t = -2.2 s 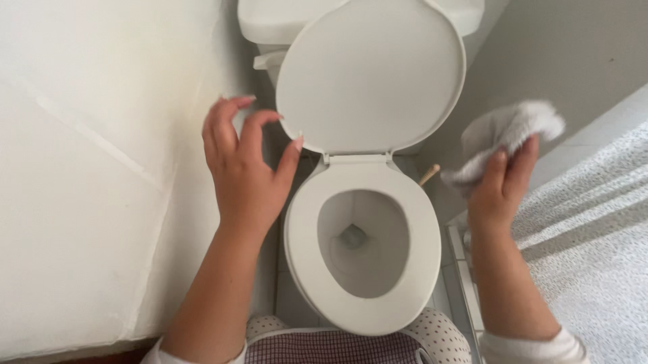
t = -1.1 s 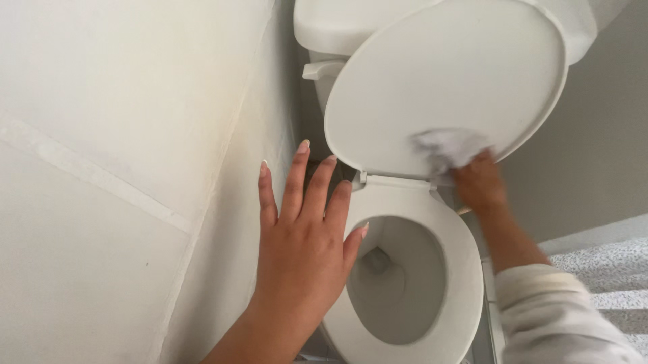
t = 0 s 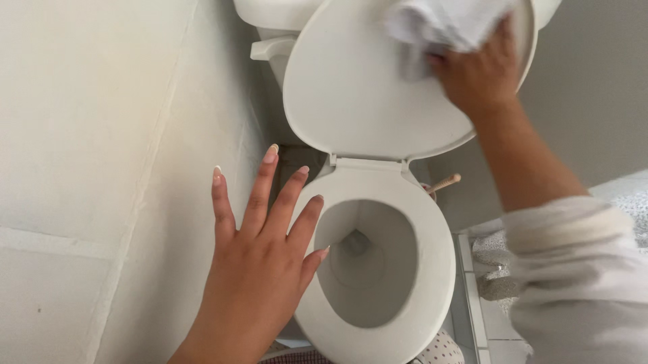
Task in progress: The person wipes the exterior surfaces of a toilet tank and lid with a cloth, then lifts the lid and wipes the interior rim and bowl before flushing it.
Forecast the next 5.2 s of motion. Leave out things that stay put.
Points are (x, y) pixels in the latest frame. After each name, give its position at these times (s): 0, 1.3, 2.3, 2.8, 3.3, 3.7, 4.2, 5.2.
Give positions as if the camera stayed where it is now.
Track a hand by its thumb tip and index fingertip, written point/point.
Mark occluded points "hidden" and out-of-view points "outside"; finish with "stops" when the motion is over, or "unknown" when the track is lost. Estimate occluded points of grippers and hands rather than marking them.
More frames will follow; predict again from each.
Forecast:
white cleaning cloth: (440, 25) (488, 90) (305, 191) (343, 323) (429, 245) (427, 212) (379, 330) (424, 174)
left hand: (328, 252)/(316, 203) (339, 258)/(329, 210) (304, 346)/(290, 311) (328, 357)/(316, 322) (331, 360)/(319, 329) (336, 362)/(327, 331) (335, 358)/(327, 328) outside/(317, 342)
right hand: (434, 65)/(448, 15) (495, 122)/(487, 115) (296, 228)/(291, 210) outside/(324, 350) (428, 269)/(443, 241) (435, 209)/(433, 189) outside/(359, 349) (415, 192)/(420, 171)

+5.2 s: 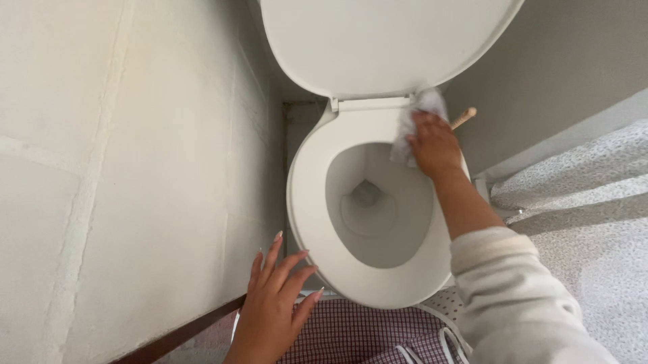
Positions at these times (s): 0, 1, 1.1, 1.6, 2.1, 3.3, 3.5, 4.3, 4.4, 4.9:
white cleaning cloth: (420, 116) (311, 226) (303, 199) (369, 116) (362, 270) (362, 291) (389, 262) (458, 226) (489, 211) (528, 70)
white toilet seat ring: (380, 207) (380, 207) (380, 207) (380, 207) (380, 207) (380, 207) (370, 221) (386, 238) (402, 231) (376, 84)
left hand: (318, 293)/(310, 271) (324, 289)/(317, 266) (320, 291)/(313, 270) (293, 300)/(287, 280) (332, 300)/(326, 279) (349, 322)/(352, 253) (351, 323)/(359, 261) (370, 330)/(373, 271) (380, 306)/(357, 239) (333, 200)/(294, 130)
right hand: (411, 135)/(417, 114) (302, 285)/(293, 251) (289, 250)/(285, 215) (338, 140)/(352, 113) (367, 328)/(354, 299) (373, 295)/(360, 281) (418, 258)/(409, 242) (494, 241)/(484, 221) (522, 254)/(519, 233) (472, 87)/(459, 63)

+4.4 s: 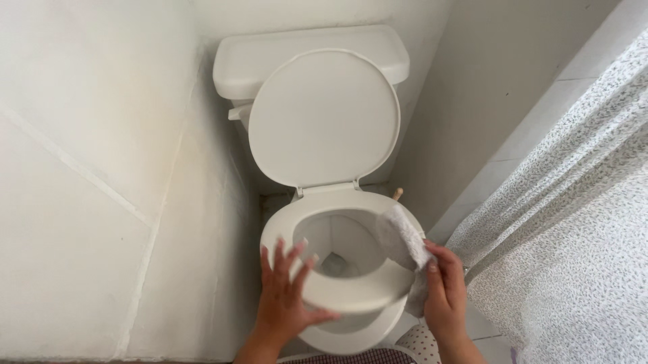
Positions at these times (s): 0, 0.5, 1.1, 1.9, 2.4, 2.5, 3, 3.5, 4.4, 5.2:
white cleaning cloth: (407, 241) (391, 154) (350, 75) (265, 100) (400, 108) (405, 131) (331, 190) (274, 100) (256, 142) (393, 146)
white toilet seat ring: (342, 251) (318, 169) (322, 121) (325, 116) stops
left hand: (341, 317)/(313, 256) (292, 225)/(268, 187) (261, 232)/(248, 196) (256, 239)/(244, 194) (263, 238)/(251, 195) (266, 239)/(255, 197) (269, 243)/(258, 200) (264, 244)/(253, 200) (267, 246)/(259, 205) (266, 242)/(259, 199)
right hand: (434, 267)/(428, 252) (371, 166)/(355, 154) (334, 106)/(329, 73) (288, 116)/(274, 108) (389, 132)/(390, 109) (386, 151)/(395, 131) (310, 187)/(317, 184) (290, 90)/(279, 92) (264, 162)/(256, 144) (379, 156)/(385, 142)

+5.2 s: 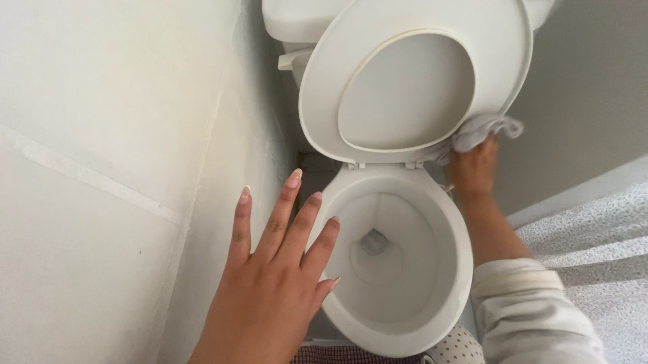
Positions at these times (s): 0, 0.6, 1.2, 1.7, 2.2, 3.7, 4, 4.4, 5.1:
white cleaning cloth: (479, 131) (319, 71) (439, 23) (477, 125) (395, 179) (438, 203) (447, 272) (446, 211) (464, 254)
left hand: (339, 283)/(334, 219) (343, 292)/(338, 226) (343, 293)/(339, 226) (349, 289)/(343, 226) (341, 295)/(340, 232) (347, 99)/(326, 40) (333, 119)/(306, 45) (342, 124)/(322, 61) (337, 279)/(322, 251)
right hand: (456, 141)/(470, 123) (336, 92)/(320, 85) (464, 48)/(446, 39) (447, 153)/(474, 125) (410, 177)/(405, 154) (430, 218)/(445, 199) (446, 272)/(468, 268) (432, 221)/(447, 201) (444, 274)/(466, 250)

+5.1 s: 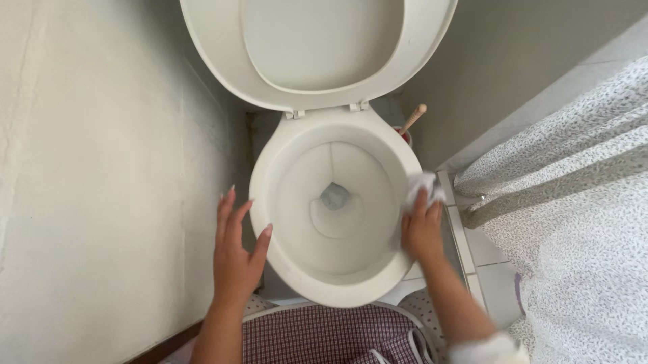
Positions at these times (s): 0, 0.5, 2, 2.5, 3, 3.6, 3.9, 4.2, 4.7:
white cleaning cloth: (423, 190) (417, 207) (323, 269) (416, 158) (407, 148) (369, 117) (328, 117) (273, 131) (278, 123)
left hand: (270, 228)/(250, 201) (252, 252)/(241, 234) (261, 262)/(246, 241) (257, 239)/(236, 226) (252, 221)/(233, 213) (261, 218)/(240, 208) (263, 217)/(244, 207) (264, 216)/(244, 206) (268, 214)/(246, 205)
right hand: (405, 213)/(426, 185) (404, 241)/(404, 214) (334, 306)/(314, 280) (420, 167)/(431, 149) (405, 156)/(421, 139) (338, 138)/(348, 115) (310, 148)/(309, 124) (275, 162)/(265, 147) (284, 139)/(263, 131)

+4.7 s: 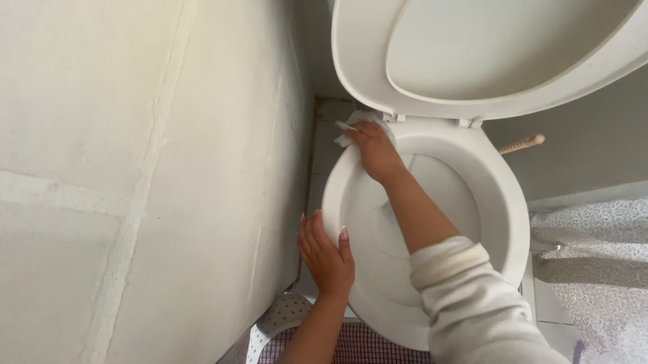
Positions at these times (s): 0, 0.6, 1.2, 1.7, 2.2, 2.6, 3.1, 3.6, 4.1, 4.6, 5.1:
white cleaning cloth: (364, 126) (423, 135) (417, 138) (473, 151) (460, 141) (477, 153) (481, 165) (502, 260) (320, 229) (325, 273) (496, 222)
white toilet seat ring: (496, 42) (496, 42) (532, 60) (528, 46) stops
left hand: (344, 229)/(318, 211) (347, 231)/(320, 213) (468, 76)/outside (353, 66)/outside (358, 67)/outside (366, 68)/outside (369, 53)/outside (363, 56)/outside (361, 65)/outside (374, 70)/outside (362, 83)/(333, 21)
right hand: (366, 145)/(345, 131) (430, 156)/(423, 133) (423, 151)/(416, 131) (470, 183)/(480, 156) (474, 164)/(466, 134) (475, 184)/(486, 154) (480, 193)/(492, 165) (479, 293)/(484, 264) (326, 271)/(304, 246) (334, 323)/(318, 303) (502, 245)/(520, 223)

